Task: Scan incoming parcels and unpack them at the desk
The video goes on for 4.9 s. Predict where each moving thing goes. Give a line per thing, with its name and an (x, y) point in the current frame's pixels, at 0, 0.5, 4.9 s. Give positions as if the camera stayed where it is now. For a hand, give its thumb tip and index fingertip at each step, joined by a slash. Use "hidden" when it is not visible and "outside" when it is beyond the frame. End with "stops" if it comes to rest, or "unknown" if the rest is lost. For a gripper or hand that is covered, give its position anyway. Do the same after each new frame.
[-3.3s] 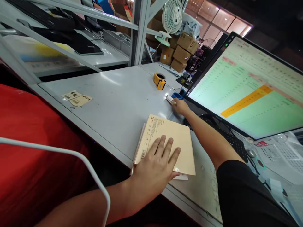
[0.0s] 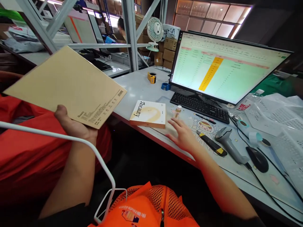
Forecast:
tan flat product box: (66, 87) (105, 95) (145, 104)
white-fronted Sheauty box: (149, 113) (149, 127) hidden
black computer mouse: (258, 159) hidden (255, 152)
left hand: (62, 107)/(74, 94) (100, 115)/(82, 108) unknown
right hand: (167, 133)/(166, 121) (165, 139)/(158, 129) (250, 153)/(250, 147)

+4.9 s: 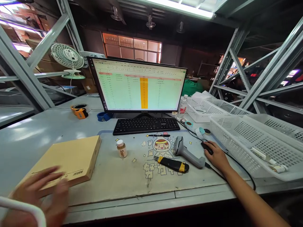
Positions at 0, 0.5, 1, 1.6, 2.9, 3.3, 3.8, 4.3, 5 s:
small white-capped bottle: (122, 149) (122, 149) (122, 149) (122, 149) (122, 149) (122, 149) (122, 149) (119, 147) (129, 149)
gray barcode scanner: (187, 153) (187, 153) (187, 153) (187, 153) (187, 153) (187, 153) (187, 153) (187, 153) (178, 145)
black computer mouse: (207, 148) (208, 147) (208, 149) (208, 149) (208, 149) (208, 148) (207, 149) (206, 150) (206, 156)
right hand: (206, 149)/(203, 143) (206, 149)/(203, 142) (205, 149)/(202, 142) (206, 149)/(202, 142) (206, 149)/(203, 142) (206, 149)/(203, 142) (204, 150)/(201, 143) (204, 150)/(202, 143) (178, 158)/(180, 157)

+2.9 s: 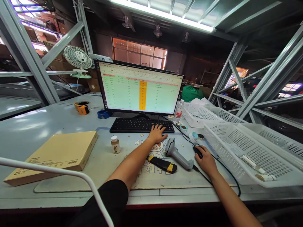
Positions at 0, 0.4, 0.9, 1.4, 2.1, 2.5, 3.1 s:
small white-capped bottle: (116, 144) (116, 144) (116, 144) (113, 143) (120, 146) (118, 155) (114, 145)
gray barcode scanner: (177, 154) (177, 154) (177, 154) (177, 154) (168, 146) (152, 148) (176, 144)
black computer mouse: (198, 153) (198, 152) (197, 153) (196, 154) (190, 157) stops
left hand: (167, 134)/(165, 127) (167, 134)/(165, 127) (146, 126)/(146, 122) (122, 143)/(117, 142) (125, 148)/(126, 142) (121, 161)/(122, 157) (123, 145)/(122, 146)
right hand: (197, 153)/(195, 147) (197, 153)/(195, 147) (195, 154)/(193, 148) (195, 154)/(194, 147) (165, 158)/(169, 158) (153, 160)/(148, 152) (174, 149)/(179, 142)

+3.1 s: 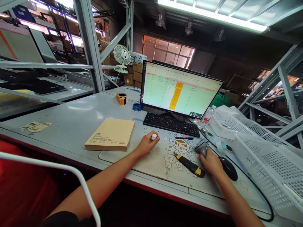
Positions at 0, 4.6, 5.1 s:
tan flat product box: (111, 134) (117, 138) (121, 202)
left hand: (160, 138)/(158, 139) (108, 164)/(101, 141) outside/(94, 192)

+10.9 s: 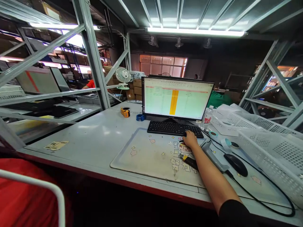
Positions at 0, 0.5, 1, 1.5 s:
white plastic mailer parcel: hidden hidden (139, 136) (155, 153)
right hand: (184, 137)/(185, 132) (182, 134)/(184, 129) (202, 143)/(202, 137) (217, 158)/(218, 149)

